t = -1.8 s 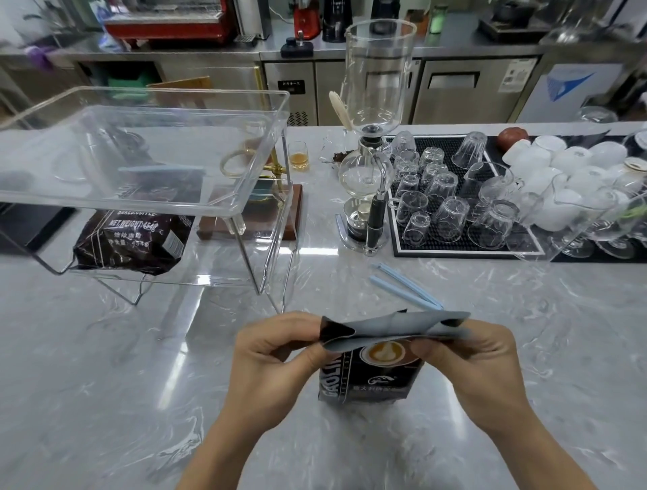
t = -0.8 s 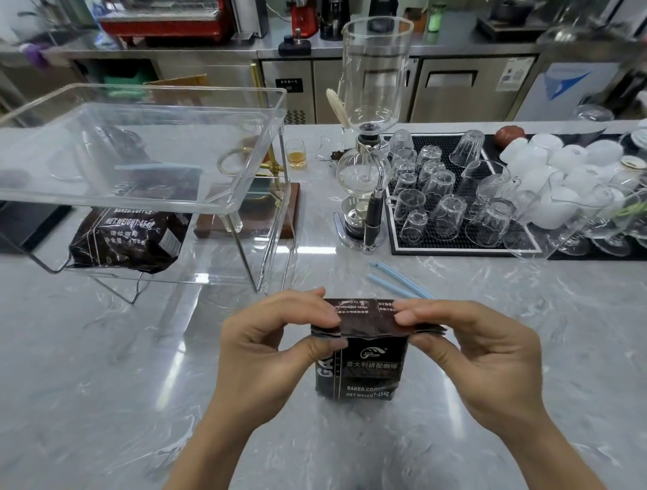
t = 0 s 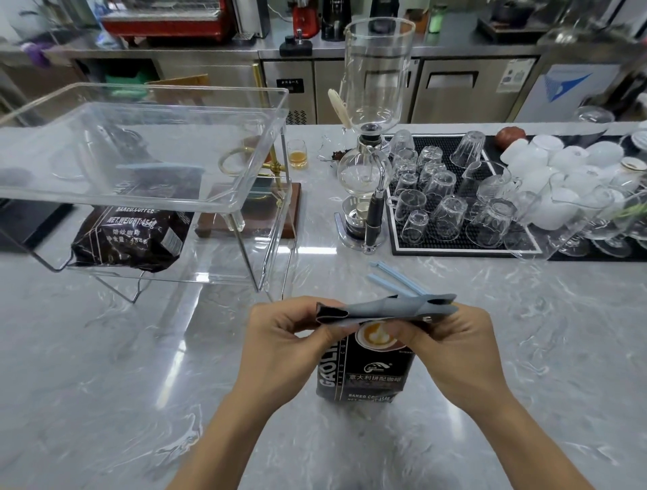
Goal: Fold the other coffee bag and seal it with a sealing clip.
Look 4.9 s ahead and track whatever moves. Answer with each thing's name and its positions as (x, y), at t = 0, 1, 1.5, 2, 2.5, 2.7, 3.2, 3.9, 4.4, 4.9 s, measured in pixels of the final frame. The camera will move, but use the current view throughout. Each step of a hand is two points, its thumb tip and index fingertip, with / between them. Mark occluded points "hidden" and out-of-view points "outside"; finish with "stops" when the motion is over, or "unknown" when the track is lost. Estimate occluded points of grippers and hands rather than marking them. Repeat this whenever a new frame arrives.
left hand: (353, 325)/(353, 309) (342, 312)/(353, 306) (332, 316)/(342, 314) (335, 308)/(345, 296) (318, 294)/(338, 283) (313, 295)/(343, 286) (359, 306)/(354, 292) (367, 315)/(368, 315) (337, 289)/(359, 303) (360, 312)/(363, 314)
right hand: (384, 326)/(376, 308) (392, 314)/(388, 294) (396, 314)/(390, 300) (397, 307)/(379, 291) (393, 293)/(371, 281) (403, 290)/(376, 290) (387, 309)/(384, 303) (369, 320)/(370, 320) (400, 291)/(381, 307) (395, 305)/(381, 317)

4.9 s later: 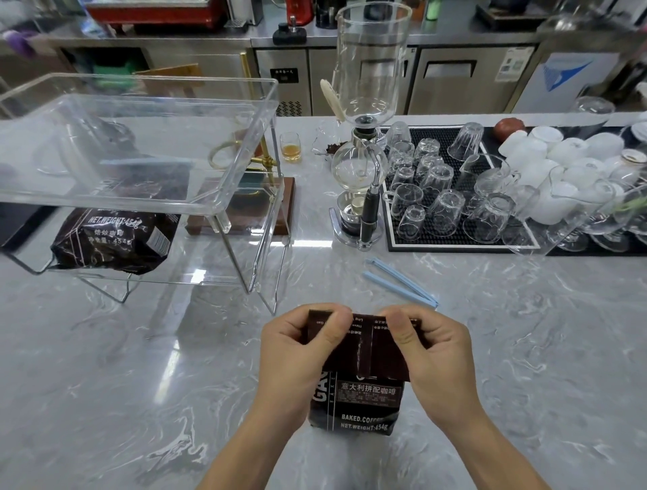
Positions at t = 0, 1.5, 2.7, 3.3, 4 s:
light blue sealing clip: (400, 283) (400, 283) (418, 301) (397, 322) (366, 329)
left hand: (354, 317)/(356, 318) (368, 327)/(367, 327) (372, 331)/(368, 328) (373, 342)/(375, 328) (380, 344)/(377, 329)
right hand: (389, 309)/(375, 321) (404, 304)/(405, 285) (441, 316)/(430, 311) (412, 338)/(407, 312) (386, 339)/(378, 305)

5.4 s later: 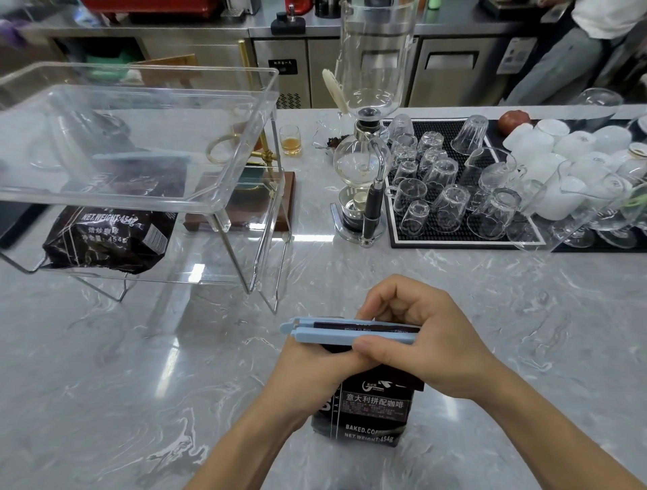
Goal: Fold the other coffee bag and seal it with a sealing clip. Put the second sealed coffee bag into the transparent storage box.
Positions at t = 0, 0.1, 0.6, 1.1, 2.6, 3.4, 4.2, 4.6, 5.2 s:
dark brown coffee bag: (366, 388) (365, 388) (366, 387) (364, 388) (360, 382) (369, 360) (365, 345) (357, 335) (353, 355)
light blue sealing clip: (358, 333) (357, 333) (357, 331) (355, 332) (353, 323) (363, 330) (361, 299) (342, 262) (339, 270)
left hand: (387, 352)/(382, 333) (385, 351)/(382, 332) (390, 352)/(378, 333) (322, 326)/(328, 308) (341, 319)/(335, 308) (355, 346)/(351, 315) (348, 370)/(329, 339) (362, 366)/(346, 330) (347, 352)/(346, 342)
right hand: (356, 342)/(364, 315) (354, 341)/(363, 317) (355, 338)/(372, 317) (359, 339)/(377, 319) (387, 319)/(372, 309) (401, 336)/(381, 304) (364, 383)/(383, 341) (362, 365)/(380, 326) (365, 361)/(368, 346)

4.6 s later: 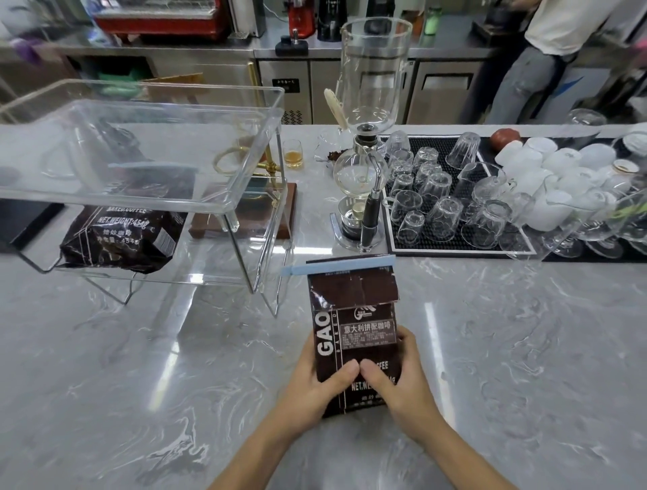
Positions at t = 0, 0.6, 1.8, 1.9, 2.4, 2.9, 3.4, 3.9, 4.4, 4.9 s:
dark brown coffee bag: (355, 335) (351, 354) (235, 448) (216, 442) (162, 378) (151, 331) (153, 313) (168, 289) (178, 253) (185, 230)
light blue sealing clip: (341, 266) (338, 273) (215, 333) (196, 326) (139, 269) (132, 235) (144, 223) (161, 213) (173, 198) (179, 182)
left hand: (359, 364)/(344, 332) (345, 351)/(344, 342) (194, 448)/(218, 417) (176, 434)/(201, 410) (132, 376)/(124, 379) (136, 365)/(121, 314) (157, 390)/(119, 295) (160, 352)/(122, 278) (130, 312)/(139, 299) (145, 285)/(156, 278)
right hand: (359, 364)/(377, 328) (362, 359)/(365, 347) (251, 441)/(263, 421) (231, 433)/(246, 411) (185, 388)/(199, 367) (147, 391)/(181, 317) (143, 392)/(169, 294) (147, 358)/(197, 279) (228, 319)/(205, 299) (208, 323)/(207, 279)

